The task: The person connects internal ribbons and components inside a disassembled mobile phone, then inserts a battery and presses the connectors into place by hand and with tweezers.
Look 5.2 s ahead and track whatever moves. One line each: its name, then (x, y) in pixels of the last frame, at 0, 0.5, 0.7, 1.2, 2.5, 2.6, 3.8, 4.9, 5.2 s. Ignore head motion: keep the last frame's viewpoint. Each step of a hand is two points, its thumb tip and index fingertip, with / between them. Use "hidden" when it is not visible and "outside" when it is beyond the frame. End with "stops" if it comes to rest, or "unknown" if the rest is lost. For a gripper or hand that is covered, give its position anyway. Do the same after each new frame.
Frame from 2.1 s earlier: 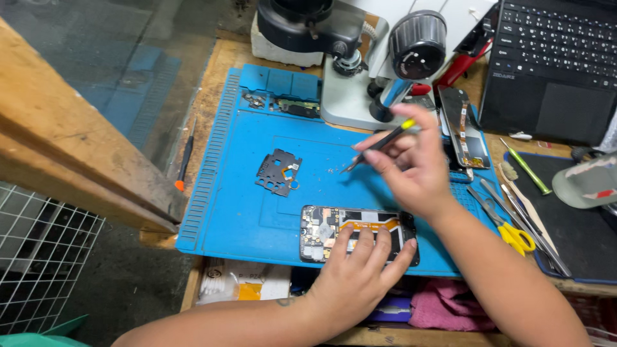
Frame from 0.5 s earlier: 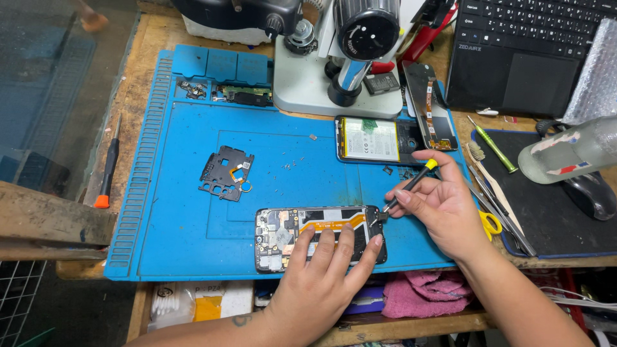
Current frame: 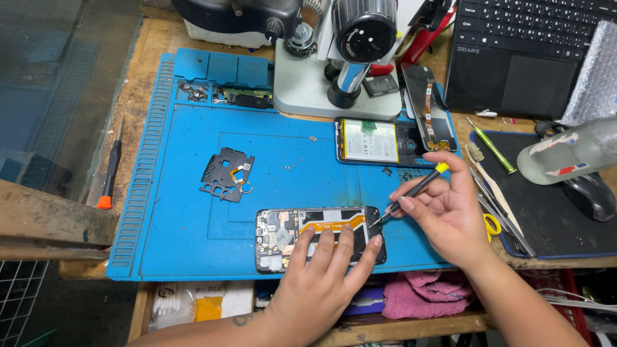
black precision screwdriver with yellow cap: (412, 193) (405, 204) (391, 217) (387, 216) (388, 217) (384, 221) (347, 163) (407, 174) (406, 174)
right hand: (407, 202)/(424, 159) (387, 218)/(413, 177) (382, 233)/(397, 194) (395, 235)/(394, 211) (381, 228)/(389, 202) (383, 238)/(386, 205) (340, 186)/(358, 135) (397, 179)/(419, 142) (396, 180)/(419, 143)

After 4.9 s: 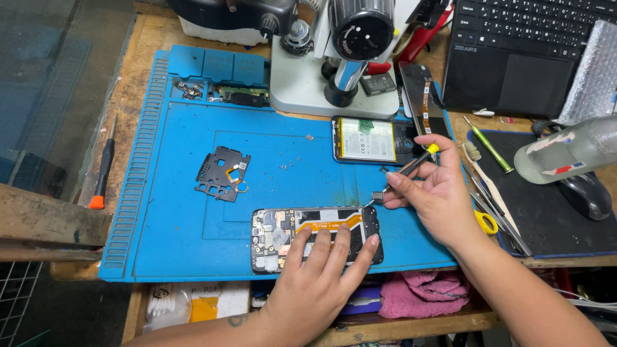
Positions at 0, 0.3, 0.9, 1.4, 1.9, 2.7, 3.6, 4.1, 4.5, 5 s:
black precision screwdriver with yellow cap: (404, 173) (403, 172) (406, 176) (404, 177) (415, 185) (416, 228) (425, 252) (434, 251) (409, 198) (401, 193)
left hand: (351, 276)/(370, 235) (351, 276)/(370, 235) (351, 277)/(370, 235) (351, 279)/(371, 237) (356, 283)/(367, 236) (360, 271)/(357, 258) (359, 268)/(355, 258) (359, 273)/(357, 231) (364, 285)/(358, 238) (362, 283)/(356, 237)
right hand: (394, 178)/(416, 141) (393, 179)/(416, 142) (392, 184)/(421, 144) (391, 184)/(416, 144) (404, 199)/(427, 146) (399, 242)/(442, 189) (400, 260)/(466, 231) (406, 251)/(480, 235) (395, 208)/(431, 164) (386, 205)/(415, 158)

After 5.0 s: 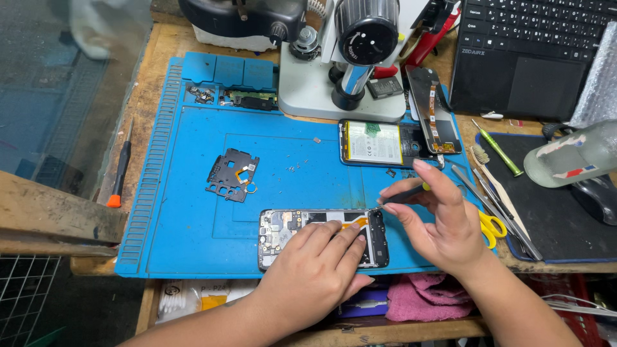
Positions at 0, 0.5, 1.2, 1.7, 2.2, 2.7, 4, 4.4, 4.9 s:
black precision screwdriver with yellow cap: (404, 196) (400, 192) (398, 191) (394, 195) (393, 194) (392, 199) (350, 142) (334, 136) (330, 139)
right hand: (389, 207)/(417, 161) (382, 203)/(405, 166) (375, 202)/(394, 164) (375, 213)/(398, 168) (385, 216)/(400, 176) (378, 210)/(392, 179) (352, 153)/(359, 100) (324, 148)/(339, 100) (320, 150)/(333, 108)

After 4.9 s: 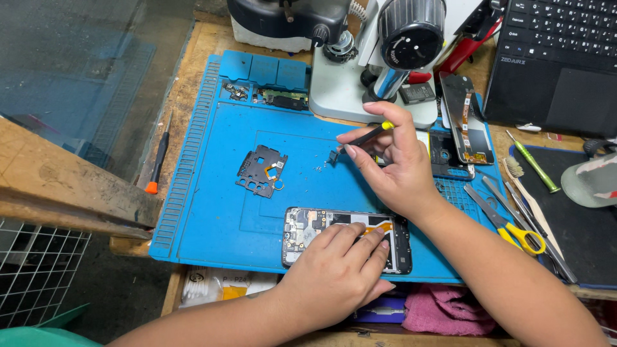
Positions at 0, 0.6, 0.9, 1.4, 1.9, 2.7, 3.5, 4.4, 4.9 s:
black precision screwdriver with yellow cap: (362, 140) (490, 176) (490, 203) (475, 194) (482, 209) (451, 226) (460, 249) (454, 269) (452, 276)
left hand: (384, 290)/(381, 244) (384, 286)/(379, 242) (387, 286)/(381, 242) (387, 285)/(381, 241) (388, 285)/(381, 241) (381, 266)/(383, 238) (382, 269)/(379, 261) (382, 269)/(372, 263) (382, 271)/(371, 263)
right hand: (351, 150)/(368, 109) (462, 187)/(525, 144) (476, 206)/(525, 177) (462, 198)/(505, 170) (469, 214)/(521, 179) (446, 232)/(475, 191) (447, 254)/(493, 216) (434, 273)/(495, 251) (428, 277)/(490, 266)

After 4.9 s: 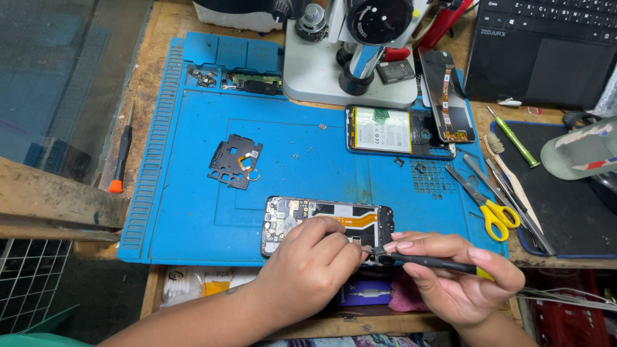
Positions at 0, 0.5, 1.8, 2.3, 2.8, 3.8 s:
black precision screwdriver with yellow cap: (433, 262) (463, 222) (410, 211) (413, 216) (415, 218) (402, 230)
left hand: (363, 262)/(351, 254) (370, 274)/(362, 214) (369, 271)/(351, 216) (370, 271)/(357, 218) (364, 287)/(373, 257) (364, 290)/(375, 260)
right hand: (410, 265)/(470, 251) (447, 230)/(525, 196) (408, 223)/(418, 196) (411, 226)/(426, 208) (412, 224)/(431, 206) (412, 238)/(420, 224)

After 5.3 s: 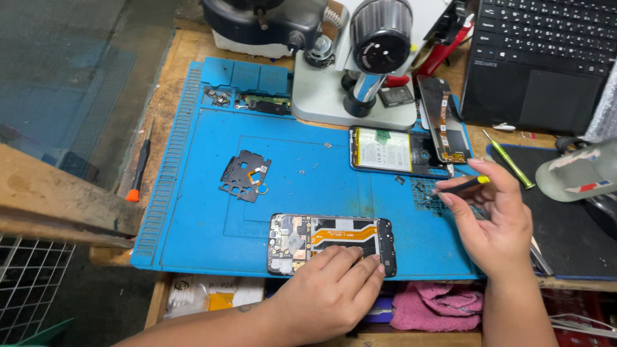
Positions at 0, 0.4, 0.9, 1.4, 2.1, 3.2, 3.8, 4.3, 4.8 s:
black precision screwdriver with yellow cap: (456, 188) (454, 176) (337, 139) (336, 143) (457, 218) (442, 253) (446, 235) (418, 245) (417, 247)
left hand: (367, 296)/(376, 267) (368, 292)/(373, 267) (369, 296)/(371, 272) (368, 296)/(370, 272) (365, 286)/(373, 265) (368, 280)/(376, 257) (368, 281)/(377, 258) (367, 284)/(376, 259) (367, 287)/(376, 262)
right hand: (444, 198)/(474, 161) (439, 186)/(478, 148) (331, 151)/(342, 103) (330, 153)/(342, 106) (440, 226)/(499, 179) (427, 259)/(481, 239) (426, 246)/(474, 211) (411, 254)/(423, 232) (409, 267)/(434, 232)

